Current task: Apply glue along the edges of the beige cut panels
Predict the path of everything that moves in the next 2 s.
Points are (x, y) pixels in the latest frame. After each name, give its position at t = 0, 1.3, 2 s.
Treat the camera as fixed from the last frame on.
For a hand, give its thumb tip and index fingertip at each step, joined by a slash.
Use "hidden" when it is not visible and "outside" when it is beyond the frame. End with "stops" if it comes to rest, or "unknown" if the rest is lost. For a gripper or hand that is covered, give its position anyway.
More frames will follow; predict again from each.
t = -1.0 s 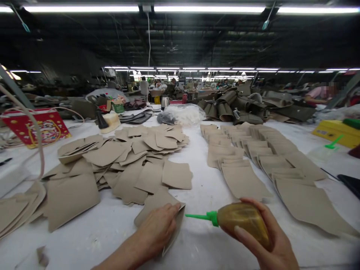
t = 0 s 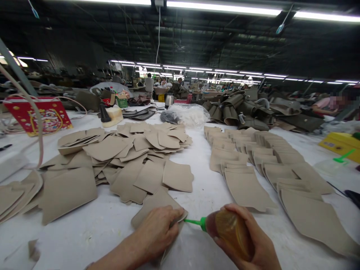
amber glue bottle with green nozzle: (226, 229) (216, 260) (217, 253)
left hand: (175, 223)/(184, 225) (176, 223)/(184, 211) (175, 223)/(182, 211)
right hand: (219, 231)/(227, 209) (217, 256)/(221, 228) (215, 257)/(220, 228)

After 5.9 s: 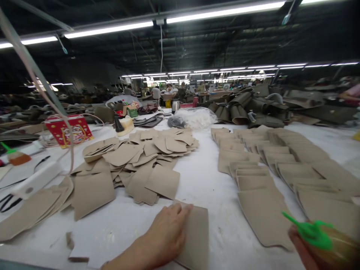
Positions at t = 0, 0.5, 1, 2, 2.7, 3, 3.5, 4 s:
amber glue bottle with green nozzle: hidden (295, 243) (274, 253) (240, 231) (236, 246) (232, 256) (239, 245) (243, 238)
beige cut panel: (188, 232) (180, 226) (174, 217) (175, 215) (175, 221) stops
left hand: (185, 233)/(197, 216) (182, 251)/(190, 230) (183, 227)/(191, 223) (190, 225)/(198, 220) (189, 225)/(199, 215) stops

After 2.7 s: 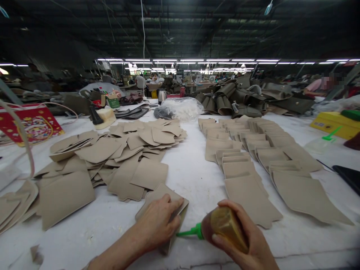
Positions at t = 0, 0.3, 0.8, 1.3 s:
amber glue bottle with green nozzle: (222, 229) (219, 239) (224, 227) (228, 220)
right hand: (217, 227)/(223, 205) (216, 236)/(220, 212) (219, 230)/(225, 208) (222, 223)/(229, 203)

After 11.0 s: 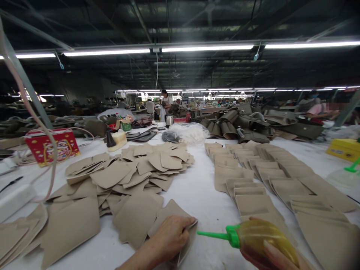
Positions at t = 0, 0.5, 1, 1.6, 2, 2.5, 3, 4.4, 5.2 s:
amber glue bottle with green nozzle: hidden hidden (259, 245) (234, 233) (230, 234) (232, 235) (234, 240) (231, 265) (236, 247)
left hand: (186, 232)/(200, 224) (185, 232)/(200, 225) (185, 234)/(200, 224) (185, 231)/(200, 224) (186, 233)/(201, 228) (187, 235)/(202, 231) (187, 235)/(200, 231) (189, 236)/(198, 224) (189, 234)/(200, 225)

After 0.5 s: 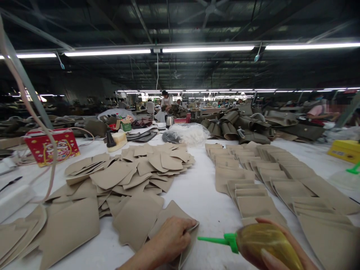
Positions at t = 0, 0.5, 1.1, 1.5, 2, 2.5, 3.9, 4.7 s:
amber glue bottle with green nozzle: hidden (262, 248) (236, 236) (232, 237) (235, 238) (237, 243) (234, 268) (239, 250)

